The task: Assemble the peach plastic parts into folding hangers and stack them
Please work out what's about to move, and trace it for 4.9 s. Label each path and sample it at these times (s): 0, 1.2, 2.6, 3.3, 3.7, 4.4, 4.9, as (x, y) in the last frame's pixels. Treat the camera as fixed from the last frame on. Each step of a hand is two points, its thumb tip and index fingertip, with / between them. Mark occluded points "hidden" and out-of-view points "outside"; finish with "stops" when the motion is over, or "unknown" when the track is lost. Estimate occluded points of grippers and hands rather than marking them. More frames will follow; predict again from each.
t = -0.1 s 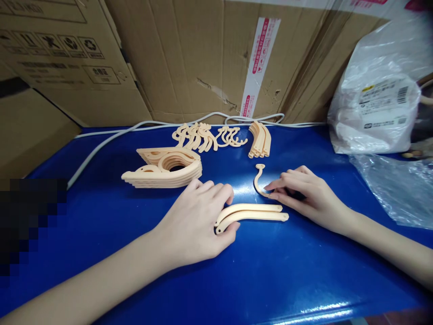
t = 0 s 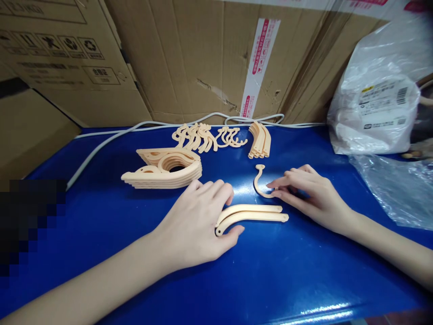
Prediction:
peach plastic forked hanger connector: (181, 136) (180, 135) (241, 172) (244, 183) (246, 183) (246, 195) (240, 190)
left hand: (238, 223)/(228, 213) (187, 132)/(169, 133) (258, 159)/(247, 153) (251, 180)/(246, 177) (251, 181)/(245, 180) (231, 201)/(232, 195) (218, 212)/(230, 199)
right hand: (274, 194)/(270, 192) (285, 180)/(295, 197) (284, 195)/(283, 208) (283, 201)/(282, 209) (284, 204)/(282, 209) (282, 200)/(275, 197) (264, 202)/(251, 190)

